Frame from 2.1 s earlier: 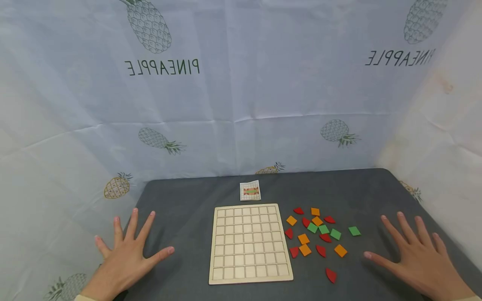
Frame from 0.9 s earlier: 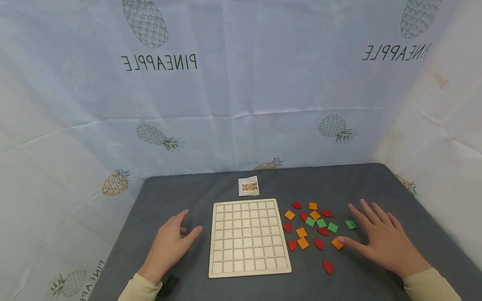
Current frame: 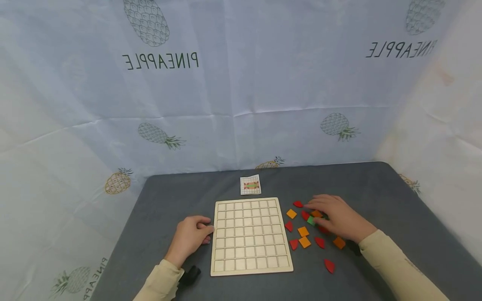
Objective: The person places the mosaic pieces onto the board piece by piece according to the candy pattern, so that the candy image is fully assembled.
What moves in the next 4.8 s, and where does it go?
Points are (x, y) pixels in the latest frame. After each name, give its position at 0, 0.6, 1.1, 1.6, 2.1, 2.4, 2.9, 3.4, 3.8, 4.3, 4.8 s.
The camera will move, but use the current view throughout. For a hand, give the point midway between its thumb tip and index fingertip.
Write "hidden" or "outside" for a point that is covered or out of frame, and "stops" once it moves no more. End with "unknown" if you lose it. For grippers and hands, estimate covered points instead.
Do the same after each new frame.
red quarter-circle mosaic piece: (305, 216) (305, 216) (304, 215) (303, 215) (295, 211) (282, 214) (277, 218) stops
right hand: (311, 217) (305, 218) (306, 218) (305, 218) (297, 214) (284, 217) (279, 222) stops

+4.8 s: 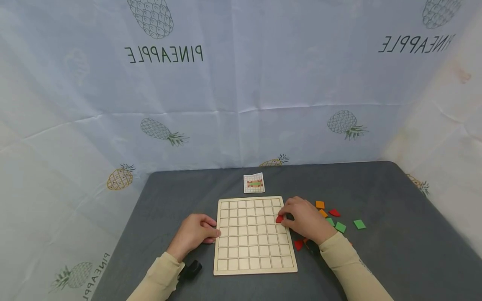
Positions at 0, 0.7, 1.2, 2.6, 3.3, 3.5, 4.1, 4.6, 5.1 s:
orange square mosaic piece: (345, 244) (345, 244) (345, 244) (334, 234) (286, 225) (284, 226) (281, 227) stops
right hand: (281, 223) (284, 220) (333, 221) (336, 242) (288, 230) (285, 231) stops

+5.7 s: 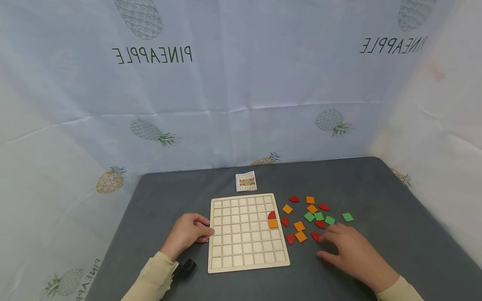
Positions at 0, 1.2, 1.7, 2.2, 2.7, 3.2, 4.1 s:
right hand: (319, 256) (280, 236) (279, 238) (278, 239) (279, 239) (282, 235) (301, 217)

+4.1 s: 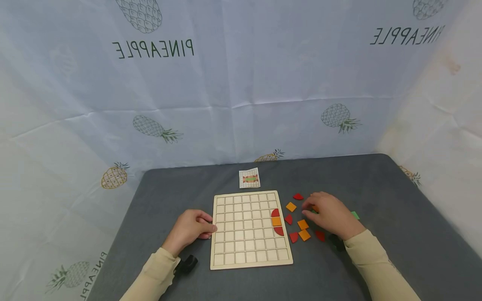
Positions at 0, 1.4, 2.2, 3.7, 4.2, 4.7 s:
red quarter-circle mosaic piece: (289, 220) (289, 217) (266, 212) stops
green square mosaic piece: (335, 219) (335, 219) (335, 219) (335, 219) (335, 219) (317, 213)
right hand: (305, 216) (290, 221) (266, 217) (326, 221) (337, 226) (319, 220)

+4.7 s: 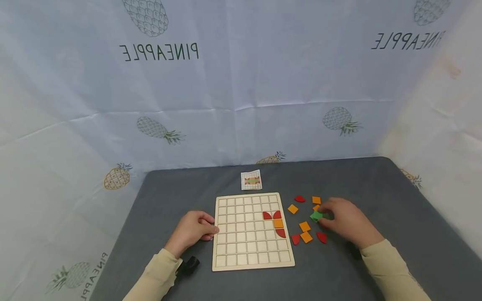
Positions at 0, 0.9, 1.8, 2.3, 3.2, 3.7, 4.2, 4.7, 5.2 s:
green square mosaic piece: (318, 215) (269, 223) stops
red quarter-circle mosaic piece: (322, 237) (322, 237) (322, 237) (322, 237) (322, 237) (318, 236) (314, 229) (279, 228) (270, 232)
right hand: (320, 222) (271, 227) (271, 228) (296, 226) (328, 245) (321, 245) (313, 236) (279, 235) (271, 239)

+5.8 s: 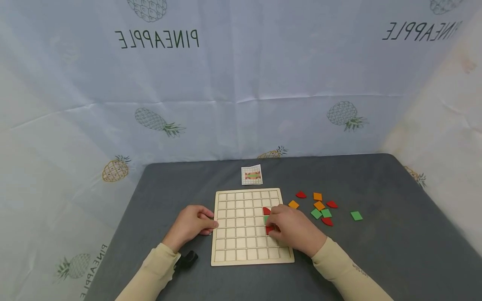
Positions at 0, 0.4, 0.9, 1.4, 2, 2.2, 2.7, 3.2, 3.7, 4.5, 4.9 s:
green square mosaic piece: (356, 216) (356, 216) (356, 216) (356, 216) (356, 215) (347, 215) (296, 208) (266, 216) (261, 220) stops
right hand: (270, 234) (275, 231) (336, 220) (358, 219) (357, 220) (348, 220) (295, 212) (265, 220) (260, 225) stops

